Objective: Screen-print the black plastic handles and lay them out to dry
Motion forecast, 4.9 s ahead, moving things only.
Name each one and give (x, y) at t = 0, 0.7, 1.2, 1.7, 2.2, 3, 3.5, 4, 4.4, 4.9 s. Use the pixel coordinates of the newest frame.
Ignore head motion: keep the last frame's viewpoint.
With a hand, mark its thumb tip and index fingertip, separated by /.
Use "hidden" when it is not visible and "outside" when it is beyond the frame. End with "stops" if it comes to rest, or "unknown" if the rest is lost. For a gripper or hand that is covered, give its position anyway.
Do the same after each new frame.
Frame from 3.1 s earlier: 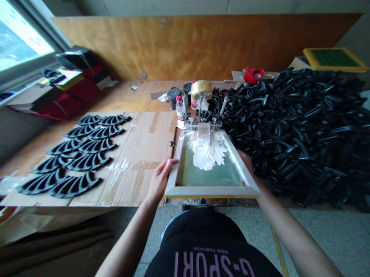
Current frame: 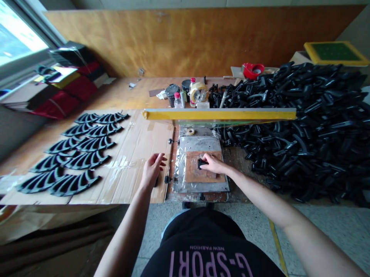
yellow-edged screen printing frame: (219, 116) (208, 157) (204, 163) (205, 163) (220, 122) (212, 116) (212, 116) (205, 160) stops
small ink squeegee: (203, 107) (203, 107) (204, 164) (205, 159) (203, 109) (203, 109) (203, 109) (203, 109) (203, 157) (206, 163)
black plastic handle: (203, 163) hidden hidden hidden (208, 162) (177, 170) (147, 178) stops
left hand: (163, 154)/(165, 156) (170, 155)/(176, 153) (181, 170)/(178, 163) (180, 169)/(177, 162) (157, 120)/(172, 125) unknown
right hand: (201, 168)/(203, 163) (232, 139)/(230, 134) (209, 164)/(206, 167) (203, 164)/(200, 162) (221, 144)/(225, 147) (241, 133)/(237, 132) (217, 160)/(219, 159) (230, 141)/(229, 135) (206, 159)/(203, 161) (204, 166)/(202, 165)

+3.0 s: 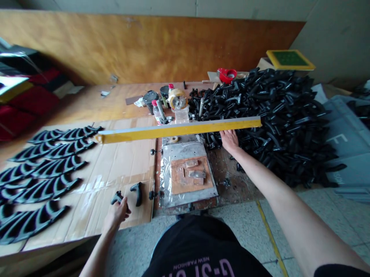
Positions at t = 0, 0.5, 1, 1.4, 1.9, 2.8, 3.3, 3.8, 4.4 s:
yellow-edged screen printing frame: (182, 129) (182, 129) (187, 172) (187, 171) (187, 172) (185, 130) (185, 130) (185, 130) (185, 173)
small ink squeegee: (182, 116) (182, 116) (182, 116) (186, 167) (190, 172) (182, 116) stops
black plastic handle: (161, 185) (122, 203) stops
black plastic handle: hidden (194, 171) hidden hidden hidden (177, 172) (112, 212) (90, 222) (90, 222)
right hand: (222, 136)/(219, 135) (202, 166)/(204, 164) (212, 145)/(211, 140) (190, 168)/(188, 170) (189, 176)/(187, 175) (187, 175)/(190, 174) (215, 131)/(216, 129) (208, 156)/(206, 154) (216, 157)/(212, 156)

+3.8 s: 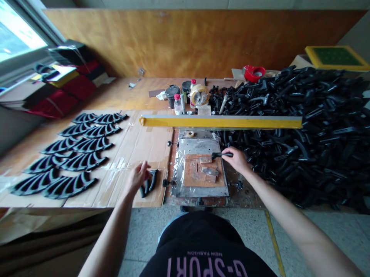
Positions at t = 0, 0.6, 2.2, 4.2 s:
yellow-edged screen printing frame: (220, 122) (205, 166) (224, 129) (207, 164)
black plastic handle: (222, 155) hidden (129, 187) (129, 187)
left hand: (147, 162)/(149, 168) (168, 164)/(176, 161) (154, 127)/(171, 130) (167, 160)/(174, 157)
right hand: (224, 155)/(222, 153) (233, 157)/(228, 155) (218, 151)/(222, 154) (226, 155)/(228, 152)

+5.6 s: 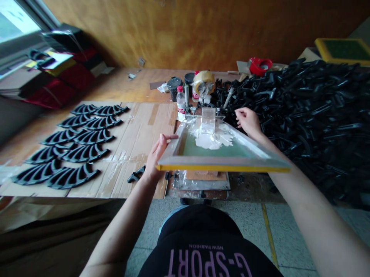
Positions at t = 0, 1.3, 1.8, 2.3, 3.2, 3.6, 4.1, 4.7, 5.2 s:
yellow-edged screen printing frame: (215, 147) (234, 116) stops
black plastic handle: (155, 170) (155, 170) (155, 170) (143, 161) (137, 101) (141, 103) (142, 104) (145, 106) (145, 106)
black plastic handle: (148, 172) (148, 172) (149, 171) (137, 163) (133, 100) (136, 102) (138, 104) (140, 106) (140, 106)
black plastic handle: (139, 173) (139, 173) (135, 175) (114, 163) (123, 98) (128, 100) (131, 103) (135, 106) (135, 106)
black plastic handle: (134, 178) (134, 178) (131, 178) (114, 167) (120, 99) (124, 100) (127, 103) (130, 106) (130, 106)
black plastic handle: hidden (131, 181) (130, 182) (125, 175) (124, 103) (125, 103) (125, 106) stops
black plastic handle: hidden (235, 145) (208, 159) stops
left hand: (163, 136)/(176, 137) (137, 178)/(134, 184) (160, 178)/(151, 172) (155, 179)/(151, 172) (141, 109)/(140, 108) (143, 111)/(141, 108) (141, 110)/(140, 109) (137, 119)/(140, 115) (141, 140)/(143, 138)
right hand: (231, 116)/(231, 117) (233, 144)/(235, 143) (209, 160)/(213, 159) (153, 175)/(158, 175) (139, 158)/(139, 149) (138, 158)/(138, 148) (138, 158)/(138, 148) (133, 157)/(135, 147) (176, 151)/(174, 150)

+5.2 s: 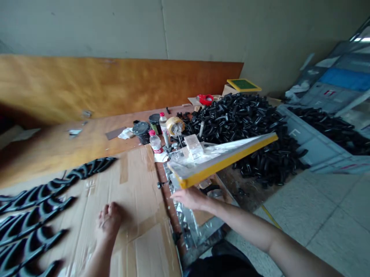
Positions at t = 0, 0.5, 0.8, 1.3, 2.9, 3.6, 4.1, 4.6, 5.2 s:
yellow-edged screen printing frame: (217, 158) (217, 158) (217, 158) (208, 191) (226, 152) (235, 153) (235, 153) (226, 194) (211, 192)
small ink squeegee: (194, 146) (194, 146) (194, 146) (194, 146) (194, 146) (194, 146) (194, 146) (194, 146) (218, 200)
black plastic handle: (210, 188) (210, 188) (210, 188) hidden (210, 190) (199, 206) (181, 234) stops
left hand: (116, 210)/(117, 205) (144, 240)/(142, 238) (152, 205)/(149, 199) (191, 207)/(182, 200) (170, 177)/(176, 171) unknown
right hand: (177, 199)/(173, 200) (231, 154)/(226, 153) (228, 157)/(224, 153) (209, 163)/(205, 151) (213, 187)/(216, 184) (226, 151)/(228, 148) (218, 180)/(211, 176) unknown

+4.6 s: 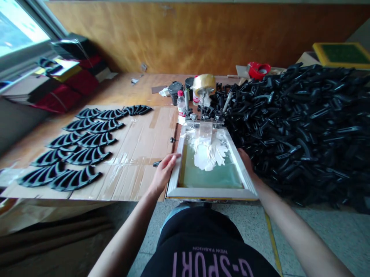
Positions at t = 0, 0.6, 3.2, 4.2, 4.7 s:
yellow-edged screen printing frame: (208, 162) (204, 161) (207, 163) (206, 161) (225, 116)
small ink squeegee: (205, 132) (207, 170) (206, 139) (205, 149) (207, 105)
left hand: (176, 157)/(179, 155) (183, 168)/(180, 161) (180, 165)/(179, 158) (181, 166)/(178, 159) (162, 118)/(175, 122)

